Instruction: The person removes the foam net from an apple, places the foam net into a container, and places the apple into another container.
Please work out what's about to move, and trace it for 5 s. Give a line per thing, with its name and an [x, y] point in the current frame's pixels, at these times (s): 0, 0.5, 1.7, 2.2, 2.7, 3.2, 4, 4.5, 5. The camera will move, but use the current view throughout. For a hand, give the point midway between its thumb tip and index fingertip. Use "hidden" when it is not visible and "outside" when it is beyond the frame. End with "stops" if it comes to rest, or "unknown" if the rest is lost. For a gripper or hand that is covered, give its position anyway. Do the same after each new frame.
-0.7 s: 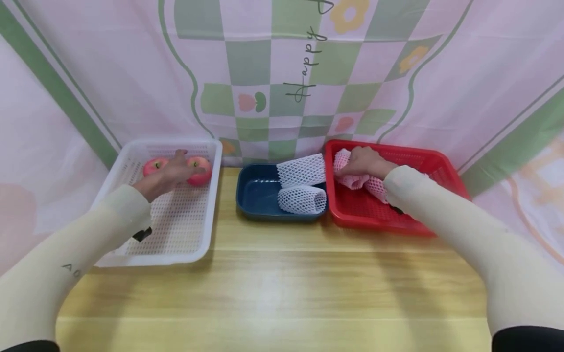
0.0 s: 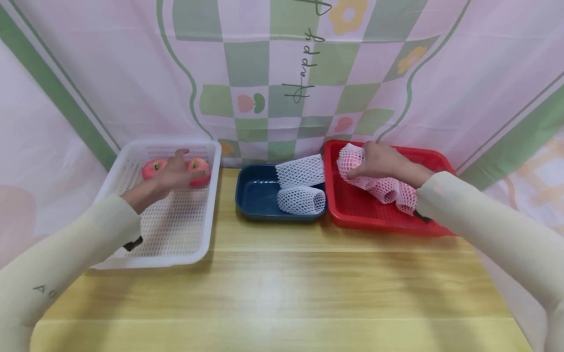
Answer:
red apple: [354, 165] [347, 168] [319, 209] [311, 227] [304, 244] [299, 253] [295, 262] stops
white foam net: [353, 165] [346, 168] [316, 208] [309, 226] [301, 243] [296, 252] [293, 261] stops
left hand: [207, 159] [215, 161] [247, 187] [265, 216] [271, 239] [276, 255] [283, 260] [286, 259] [291, 256]
right hand: [365, 169] [359, 171] [332, 208] [324, 230] [315, 245] [311, 254] [309, 261] [307, 264] [305, 265]

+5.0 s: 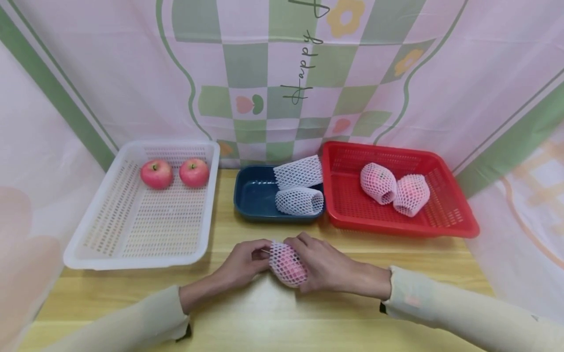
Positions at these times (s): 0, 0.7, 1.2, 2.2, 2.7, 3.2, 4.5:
red apple: [290, 265] [288, 263] [284, 261] [279, 259] [274, 257] [272, 261] [263, 257]
white foam net: [287, 264] [287, 263] [288, 261] [289, 261] [291, 257] [301, 238] [272, 195]
right hand: [303, 265] [301, 263] [297, 258] [300, 256] [311, 256] [324, 234] [292, 192]

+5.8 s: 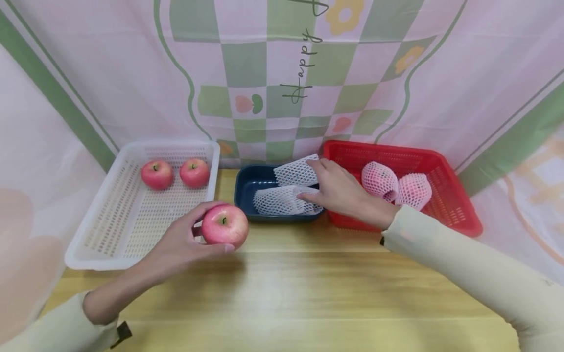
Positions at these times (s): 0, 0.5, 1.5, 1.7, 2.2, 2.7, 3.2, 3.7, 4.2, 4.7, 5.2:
red apple: [225, 227] [209, 216] [174, 195] [165, 190] [152, 189] [150, 192] [146, 194] [148, 195] stops
left hand: [242, 224] [225, 213] [188, 188] [177, 183] [166, 181] [164, 184] [163, 186] [163, 191] [160, 195] [162, 198] [155, 190]
right hand: [315, 179] [355, 169] [393, 180] [393, 182] [390, 184] [388, 186] [387, 185] [387, 178] [386, 177] [380, 181] [381, 182]

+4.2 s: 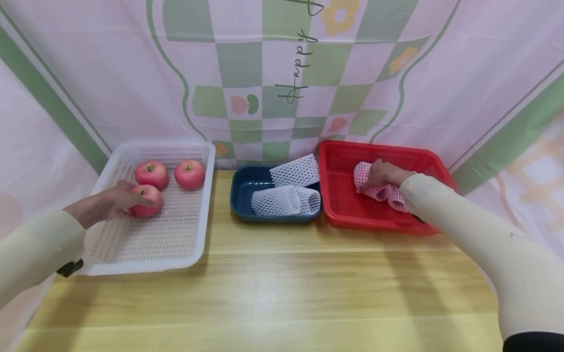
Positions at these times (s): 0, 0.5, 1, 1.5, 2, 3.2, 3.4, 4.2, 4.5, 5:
red apple: [370, 180] [369, 179] [369, 178] [364, 176] [355, 179] [333, 198] [328, 204] [312, 230] [308, 240] [299, 253]
white foam net: [370, 181] [369, 180] [369, 179] [364, 178] [355, 180] [331, 197] [326, 203] [311, 229] [306, 239] [297, 252]
right hand: [382, 177] [376, 181] [376, 182] [375, 180] [367, 182] [343, 202] [337, 206] [324, 232] [319, 241] [310, 253]

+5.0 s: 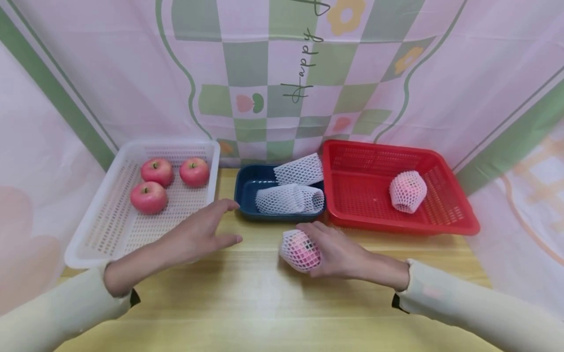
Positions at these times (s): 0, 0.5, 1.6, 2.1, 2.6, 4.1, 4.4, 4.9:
red apple: [302, 251] [298, 253] [292, 259] [291, 258] [288, 257] [280, 255] stops
white foam net: [300, 250] [297, 252] [290, 259] [290, 258] [292, 258] [295, 254] [303, 251] [307, 226]
left hand: [252, 221] [271, 244] [289, 255] [295, 256] [300, 260] [298, 253] stops
right hand: [314, 251] [309, 253] [305, 259] [305, 258] [300, 254] [311, 251] [322, 245] [326, 223]

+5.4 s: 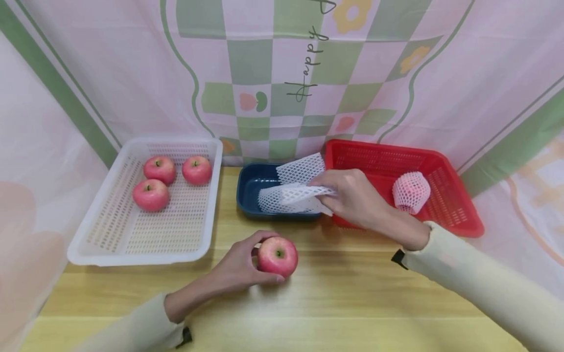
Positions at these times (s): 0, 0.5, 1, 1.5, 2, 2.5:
red apple: [278, 257] [265, 252] [238, 227] [215, 196] [197, 185] [191, 185]
white foam net: [302, 193] [285, 171] [279, 163] [270, 165] [265, 174] [265, 170]
left hand: [294, 255] [281, 249] [255, 224] [227, 191] [210, 179] [203, 178]
right hand: [322, 193] [305, 170] [298, 160] [288, 161] [283, 166] [286, 159]

